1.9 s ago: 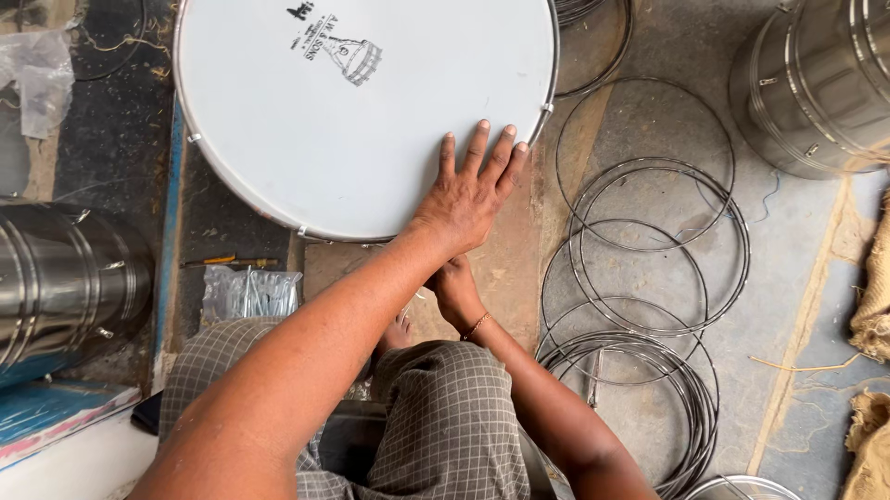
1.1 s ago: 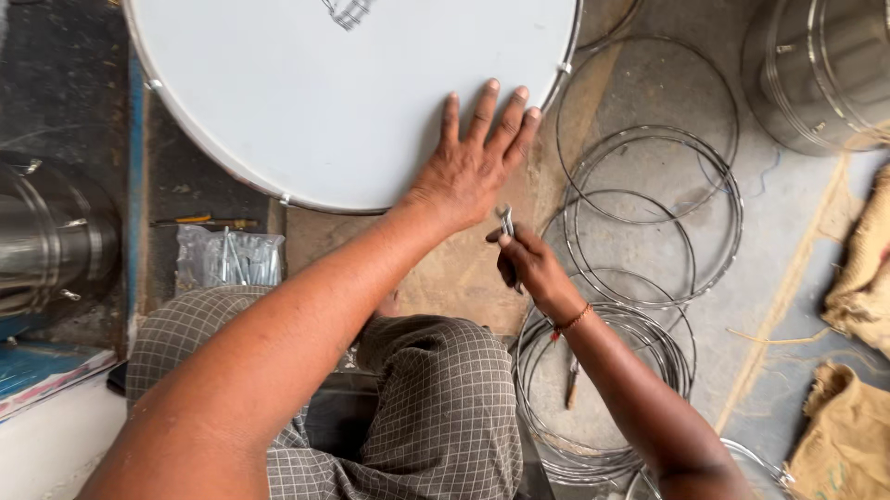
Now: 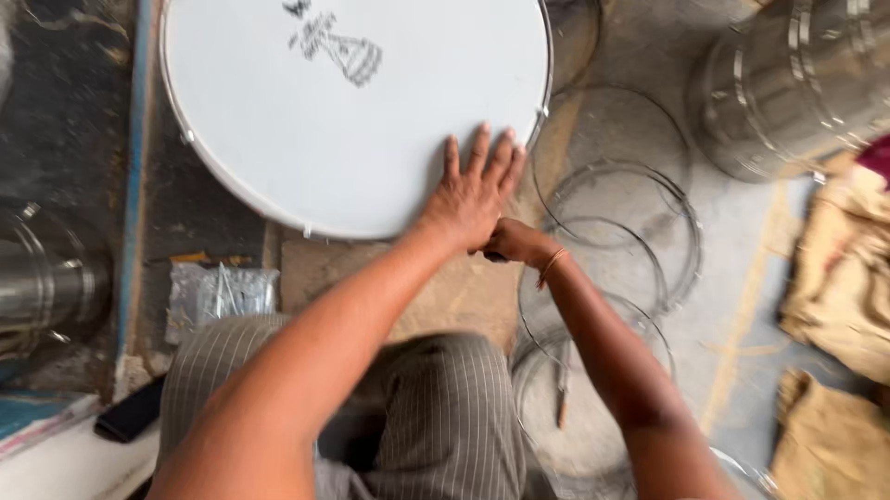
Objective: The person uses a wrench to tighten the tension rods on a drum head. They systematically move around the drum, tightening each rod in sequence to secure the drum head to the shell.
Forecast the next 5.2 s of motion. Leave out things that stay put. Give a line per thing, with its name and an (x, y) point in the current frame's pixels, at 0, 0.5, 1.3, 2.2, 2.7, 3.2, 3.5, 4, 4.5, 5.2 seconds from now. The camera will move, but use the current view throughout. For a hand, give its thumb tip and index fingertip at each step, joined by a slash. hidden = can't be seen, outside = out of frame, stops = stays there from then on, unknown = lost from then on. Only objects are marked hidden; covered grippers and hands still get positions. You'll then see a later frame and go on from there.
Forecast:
steel drum with white head: (356, 86) (347, 110) (387, 90) (386, 117) (376, 93) (368, 65) (370, 65) (368, 61) (368, 52) (357, 69)
small metal wrench: (489, 254) (569, 369) (483, 246) (578, 221) (527, 258) (428, 269) (447, 260) (476, 247) (446, 256) (406, 279)
left hand: (501, 203)/(520, 141) (383, 225)/(327, 165) (262, 115)/(241, 97) (340, 254)/(262, 173) (437, 274)/(434, 188) (474, 223)/(469, 150) (486, 214)/(489, 157) (482, 206)/(486, 150) (482, 203)/(488, 145) (477, 202)/(477, 148)
right hand: (480, 244)/(481, 246) (561, 372)/(571, 385) (454, 237)/(472, 239) (570, 221)/(569, 219) (524, 262)/(519, 250) (426, 269)/(419, 264) (415, 249)/(403, 236) (478, 252)/(472, 260) (437, 260)/(428, 256) (408, 253)/(397, 241)

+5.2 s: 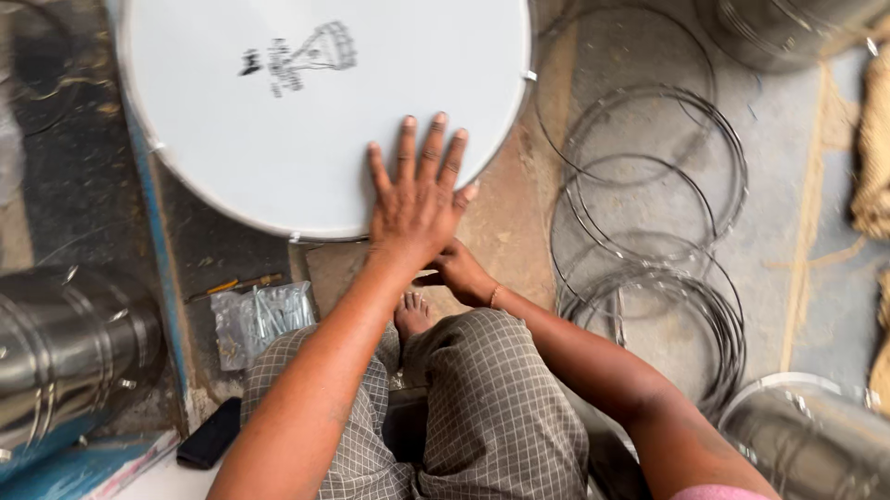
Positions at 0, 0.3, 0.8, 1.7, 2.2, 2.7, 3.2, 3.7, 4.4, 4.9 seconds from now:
steel drum with white head: (325, 86) (345, 91) stops
small metal wrench: (428, 275) (433, 276) (487, 206) (569, 168) (527, 194) (483, 221) (454, 252) (455, 271) (479, 222) (499, 241)
right hand: (424, 251)/(412, 241) (432, 256)/(422, 255) (478, 220)/(478, 225) (558, 167)/(555, 170) (416, 240)/(408, 227) (484, 228)/(484, 235) (452, 255)/(442, 237) (455, 274)/(446, 251) (493, 215)/(494, 225) (425, 251)/(417, 245)

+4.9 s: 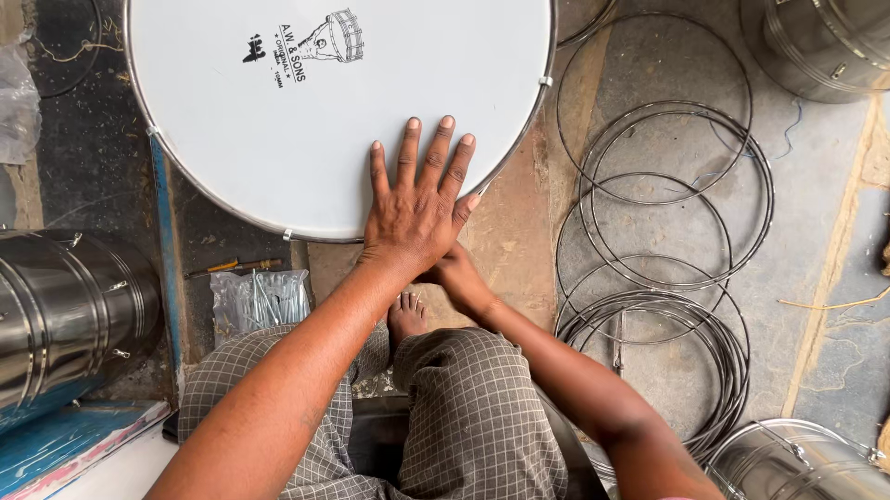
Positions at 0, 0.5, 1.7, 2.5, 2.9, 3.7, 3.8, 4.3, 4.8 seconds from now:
steel drum with white head: (339, 86) (316, 77) (325, 73) (303, 54) (331, 48) (339, 49) (340, 49) (345, 56) (332, 64)
small metal wrench: (497, 244) (516, 263) (581, 102) (431, 255) (430, 263) (485, 220) (454, 250) (487, 192) (410, 259)
left hand: (476, 198)/(470, 139) (444, 168)/(421, 106) (210, 148)/(203, 141) (504, 184)/(499, 102) (500, 185)/(503, 104) (491, 179)/(497, 104) (492, 175)/(498, 98) (490, 178)/(495, 104) (484, 174)/(488, 101)
right hand: (421, 253)/(413, 246) (522, 262)/(526, 270) (555, 100)/(573, 110) (425, 262)/(423, 250) (422, 267)/(421, 263) (485, 229)/(485, 232) (451, 265)/(453, 262) (480, 204)/(479, 204) (405, 248)/(401, 239)

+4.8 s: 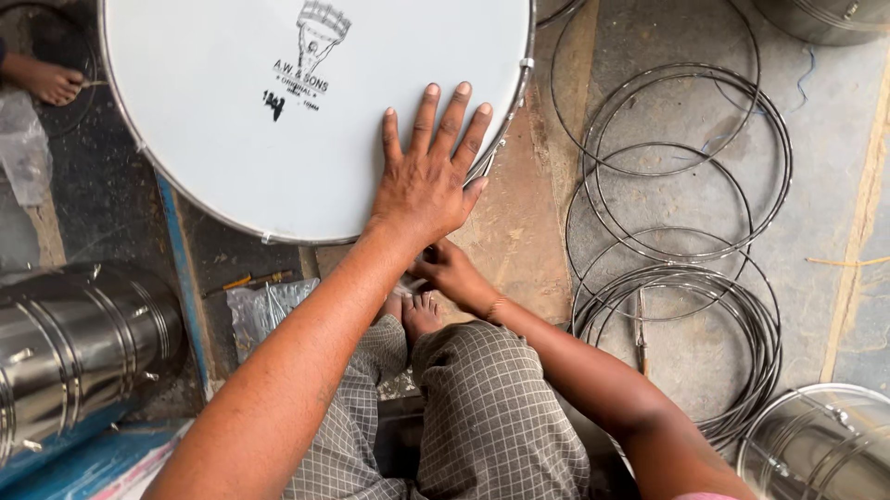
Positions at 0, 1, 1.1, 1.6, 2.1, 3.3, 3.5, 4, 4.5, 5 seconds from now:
steel drum with white head: (316, 86) (322, 119) (321, 122) (319, 117) (322, 116) (306, 85) (302, 74) (307, 86) (308, 91) (300, 64)
small metal wrench: (416, 271) (464, 261) (438, 271) (510, 175) hidden (474, 270) (473, 227) (410, 275) (468, 239) (412, 276)
left hand: (484, 184)/(484, 109) (482, 183)/(485, 110) (481, 182)/(485, 110) (479, 181)/(484, 106) (478, 179)/(482, 108) (475, 179)/(479, 107) (475, 180)/(480, 106) (472, 181)/(478, 106) (469, 172)/(474, 99) (468, 189)/(473, 119)
right hand: (410, 261)/(405, 251) (463, 271)/(458, 269) (433, 277)/(432, 274) (514, 186)/(515, 186) (409, 244)/(401, 239) (453, 240)/(447, 253) (463, 224)/(474, 236) (403, 254)/(394, 252) (468, 244)/(464, 245) (415, 260)/(404, 257)

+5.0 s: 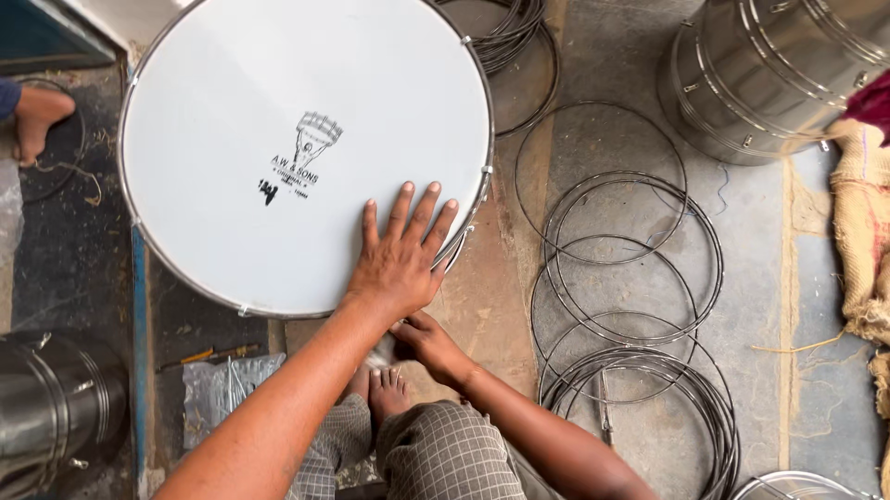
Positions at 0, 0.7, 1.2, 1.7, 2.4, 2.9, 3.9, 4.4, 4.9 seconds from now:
steel drum with white head: (306, 150) (314, 137) (315, 148) (315, 155) (306, 161) (296, 159) (317, 139) (273, 169) (281, 151)
small metal wrench: (391, 340) (406, 323) (452, 288) (430, 303) (398, 324) (473, 332) (476, 259) (519, 166) (423, 337)
left hand: (447, 260)/(453, 201) (449, 249)/(457, 184) (454, 247)/(457, 186) (448, 252)/(456, 188) (445, 250)/(451, 182) (427, 211)/(396, 151) (186, 152)/(195, 156) (215, 294)/(193, 275) (348, 344)/(324, 258)
right hand: (395, 324)/(384, 321) (402, 329)/(399, 315) (449, 289)/(450, 299) (379, 302)/(369, 304) (391, 312)/(383, 313) (469, 333)/(465, 341) (468, 243)/(472, 258) (507, 180)/(503, 174) (419, 351)/(417, 343)

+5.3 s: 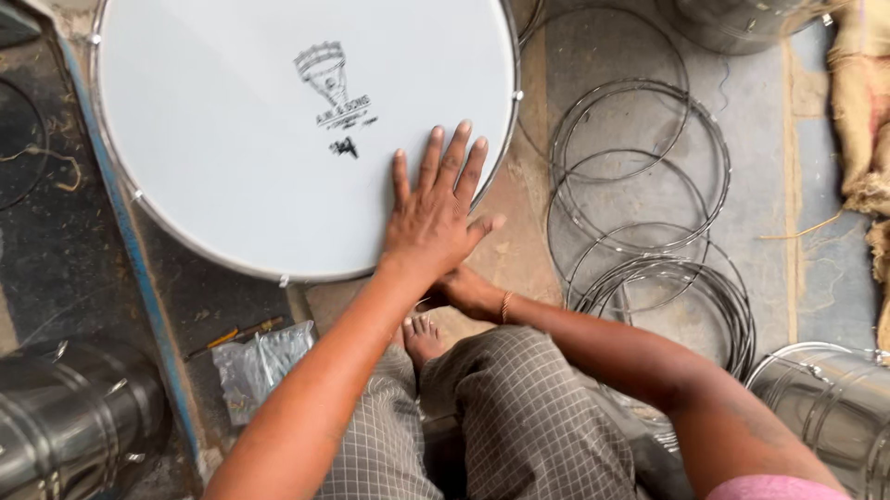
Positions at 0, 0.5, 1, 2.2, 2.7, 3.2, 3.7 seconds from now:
small metal wrench: (428, 299) (485, 268) (436, 288) (438, 290) (467, 259) (433, 288) (414, 297)
left hand: (499, 225)/(479, 144) (491, 226)/(474, 150) (477, 207)/(465, 132) (468, 199)/(457, 130) (467, 205)/(459, 137) (461, 196)/(452, 129) (464, 203)/(455, 141)
right hand: (423, 278)/(413, 276) (463, 260)/(469, 267) (432, 294)/(427, 293) (440, 304)/(430, 294) (460, 260)/(459, 275) (432, 299)/(421, 292) (405, 285)/(394, 287)

